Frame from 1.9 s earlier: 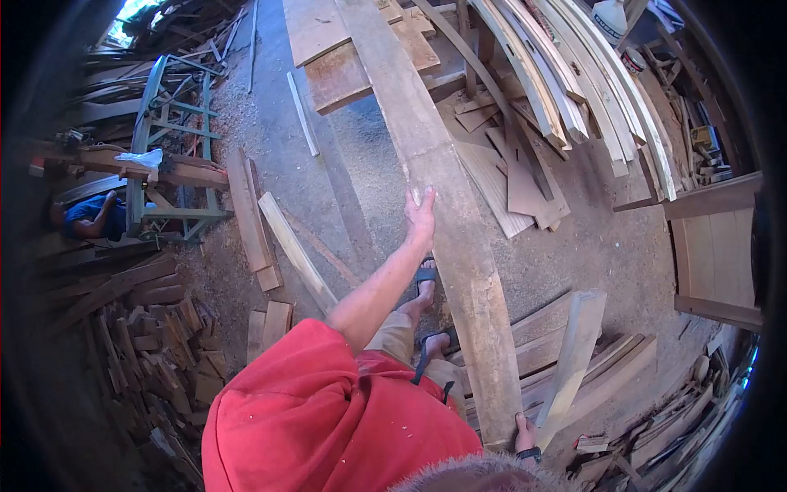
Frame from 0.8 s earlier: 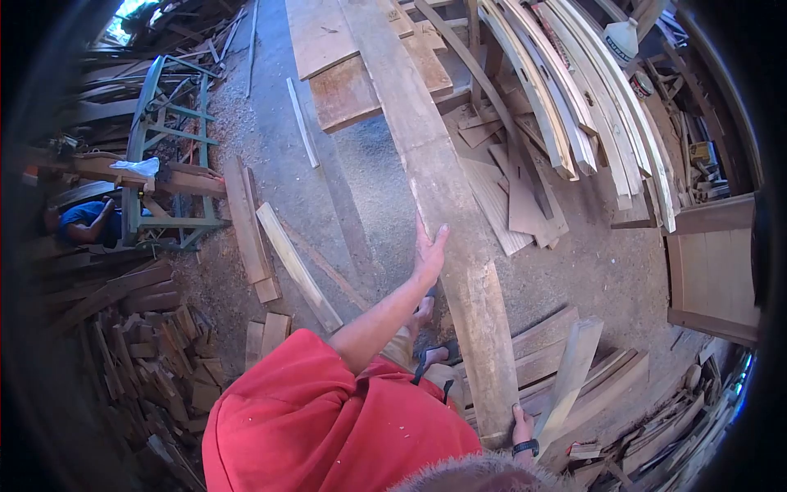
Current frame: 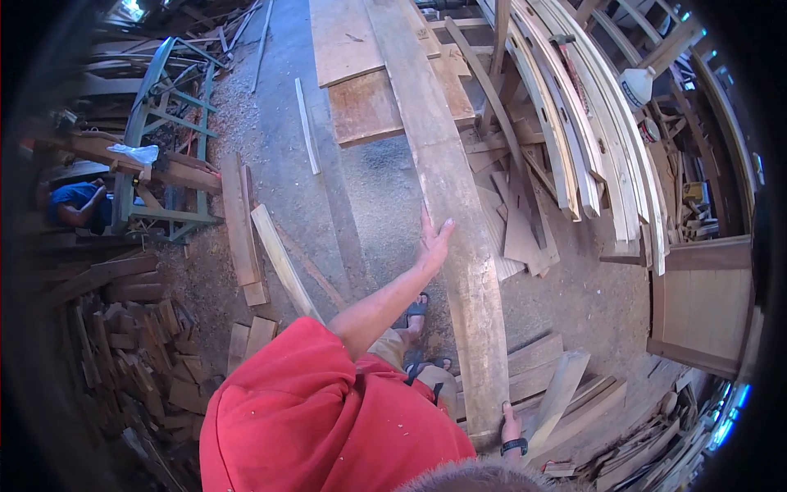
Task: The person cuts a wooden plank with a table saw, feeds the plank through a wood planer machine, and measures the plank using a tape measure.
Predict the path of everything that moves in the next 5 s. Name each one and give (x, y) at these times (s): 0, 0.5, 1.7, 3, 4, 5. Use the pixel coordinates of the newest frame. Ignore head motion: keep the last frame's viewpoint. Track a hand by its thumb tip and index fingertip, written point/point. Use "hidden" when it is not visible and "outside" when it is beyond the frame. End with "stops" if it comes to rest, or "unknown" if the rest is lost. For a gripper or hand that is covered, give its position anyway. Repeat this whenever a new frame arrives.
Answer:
long weathered wooden plank: (449, 191) (447, 183) (434, 142) (435, 133) (431, 126) (441, 155)
left hand: (451, 223)/(424, 203) (446, 199)/(421, 182) (434, 154)/(410, 140) (444, 183)/(417, 168) (430, 139)/(407, 124) (450, 241)/(458, 256)
right hand: (506, 404)/(502, 409) (505, 387)/(503, 392) (500, 352)/(498, 361) (499, 308)/(497, 325) (489, 252)/(492, 280) (534, 317)/(529, 321)

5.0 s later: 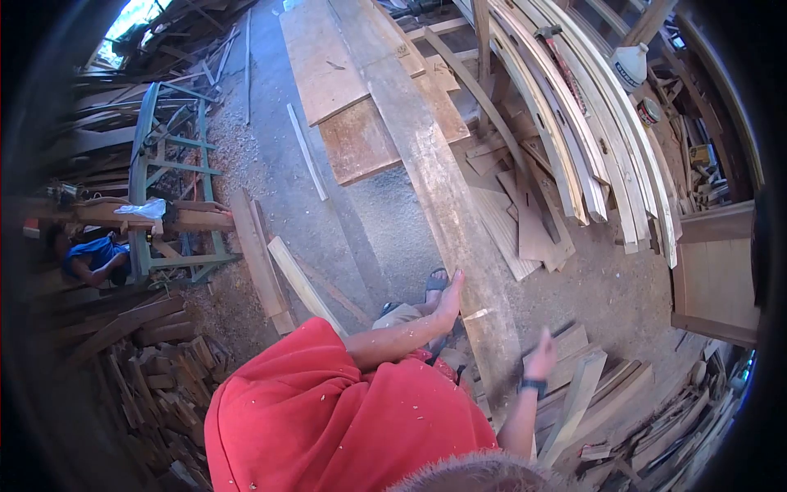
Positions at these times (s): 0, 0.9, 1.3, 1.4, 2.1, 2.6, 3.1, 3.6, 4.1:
long weathered wooden plank: (440, 184) (444, 193) (443, 195) (443, 194) (433, 171) (431, 154) (427, 145) (430, 146) (418, 138)
left hand: (459, 271)/(469, 281) (456, 267)/(446, 262) (457, 255)/(434, 240) (457, 252)/(433, 236) (449, 225)/(423, 214) (441, 202)/(413, 191) (436, 184)/(409, 176) (446, 212)/(415, 194) (440, 191)/(407, 174)
right hand: (547, 331)/(544, 332) (542, 449)/(534, 443) (542, 448)/(532, 445) (543, 446)/(534, 443) (543, 429)/(533, 431) (547, 420)/(536, 419) (545, 410)/(535, 410) (542, 402)/(530, 403) unknown

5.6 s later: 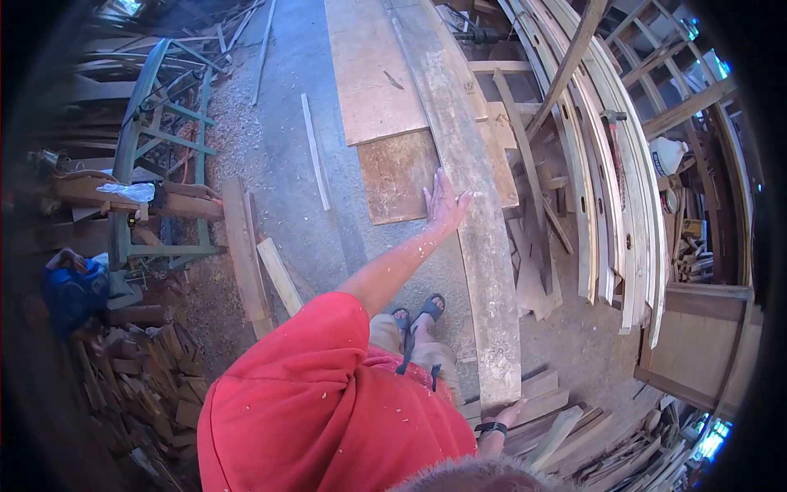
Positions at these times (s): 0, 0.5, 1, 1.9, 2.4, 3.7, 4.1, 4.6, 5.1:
long weathered wooden plank: (467, 166) (463, 147) (458, 135) (450, 114) (453, 116) (443, 92) (443, 90) (446, 93) (448, 97)

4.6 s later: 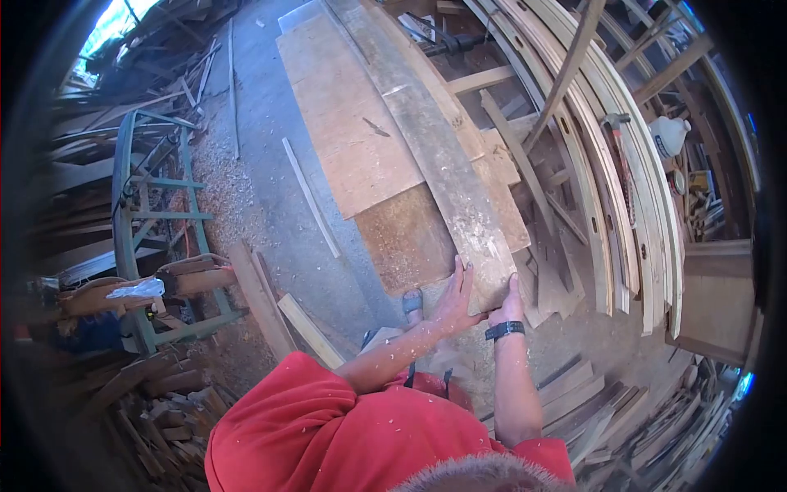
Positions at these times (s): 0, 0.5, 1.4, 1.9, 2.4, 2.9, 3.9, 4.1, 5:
long weathered wooden plank: (434, 141) (438, 152) (426, 135) (424, 131) (417, 124) (411, 115) (407, 109) (405, 102) (396, 85)
left hand: (485, 315)/(467, 265) (484, 315)/(469, 264) (475, 294)/(459, 242) (469, 279)/(450, 223) (462, 261)/(441, 205) (451, 238)/(430, 183) (442, 216)/(421, 162) (439, 209)/(418, 157) (427, 180)/(406, 129)
right hand: (517, 273)/(501, 277) (517, 300)/(541, 275) (499, 286)/(503, 257) (494, 270)/(496, 239) (489, 251)/(489, 220) (479, 227)/(479, 197) (468, 206)/(468, 176) (465, 201)/(466, 171) (454, 170)/(452, 142)

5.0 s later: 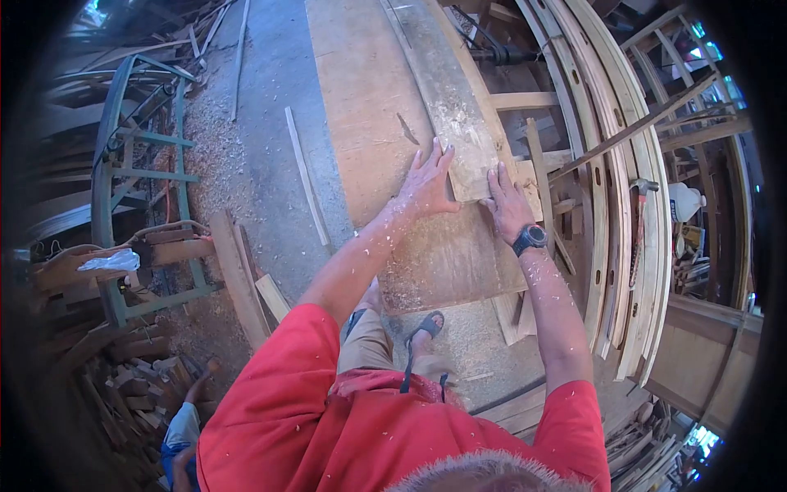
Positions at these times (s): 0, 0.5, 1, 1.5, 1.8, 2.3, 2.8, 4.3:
long weathered wooden plank: (448, 92) (448, 99) (445, 94) (443, 88) (440, 84) (436, 75) (435, 65) (427, 49)
left hand: (458, 208)/(447, 146) (458, 204)/(449, 151) (455, 185)/(446, 145) (451, 172)/(444, 137) (449, 168)/(442, 132) (444, 146)/(431, 119) (371, 152)/(342, 139) (373, 151)/(344, 138)
right hand: (486, 202)/(492, 172) (485, 199)/(489, 170) (478, 180)/(483, 152) (477, 168)/(479, 142) (477, 163)/(479, 138) (472, 139)/(473, 116) (467, 122)/(467, 101) (453, 83)/(452, 66)

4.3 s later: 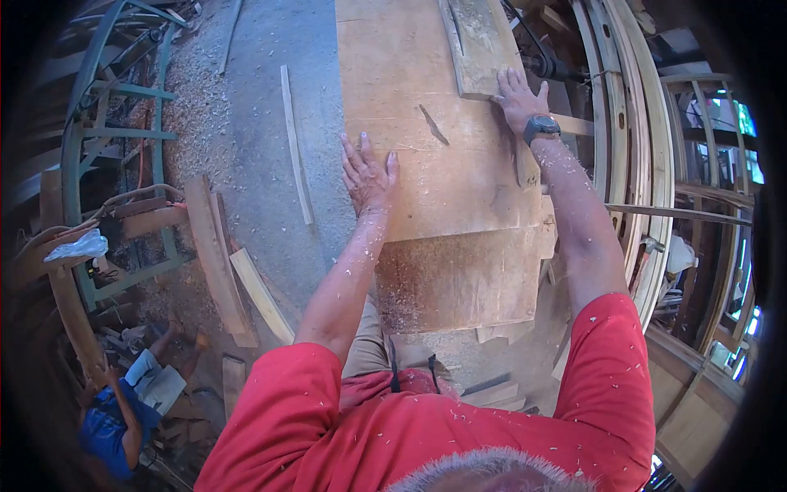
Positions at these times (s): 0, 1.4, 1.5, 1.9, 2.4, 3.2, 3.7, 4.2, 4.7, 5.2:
long weathered wooden plank: (481, 47) (475, 23) outside (474, 13) (479, 27) stops
right hand: (500, 96)/(503, 74) (500, 94)/(501, 70) (499, 87)/(501, 64) (500, 83)/(503, 61) (498, 78)/(499, 56) (494, 72)/(496, 51) (494, 68)/(495, 46) stops

